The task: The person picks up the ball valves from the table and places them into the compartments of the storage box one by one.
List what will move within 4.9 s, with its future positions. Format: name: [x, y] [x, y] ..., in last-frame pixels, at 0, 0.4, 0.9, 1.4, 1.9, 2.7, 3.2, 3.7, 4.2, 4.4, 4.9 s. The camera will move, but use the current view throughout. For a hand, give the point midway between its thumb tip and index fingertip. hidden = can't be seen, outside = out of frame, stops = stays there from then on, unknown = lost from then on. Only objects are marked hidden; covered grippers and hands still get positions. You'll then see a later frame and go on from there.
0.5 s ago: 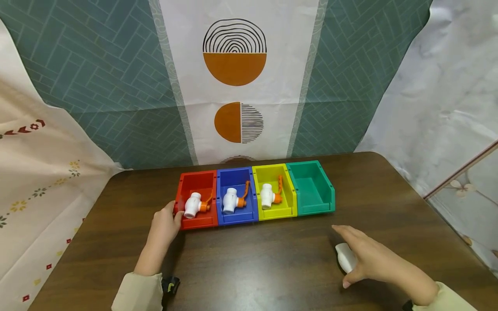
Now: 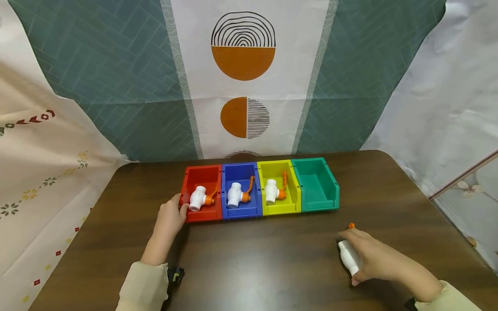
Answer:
white ball valve with orange handle: [352, 257] [353, 258] [354, 262] [354, 262] [354, 262] [348, 248] [339, 230] [324, 207] [320, 192] [318, 189] [316, 186]
right hand: [342, 261] [346, 265] [346, 265] [347, 266] [347, 265] [339, 249] [330, 229] [317, 207] [313, 192] [312, 189] [309, 186]

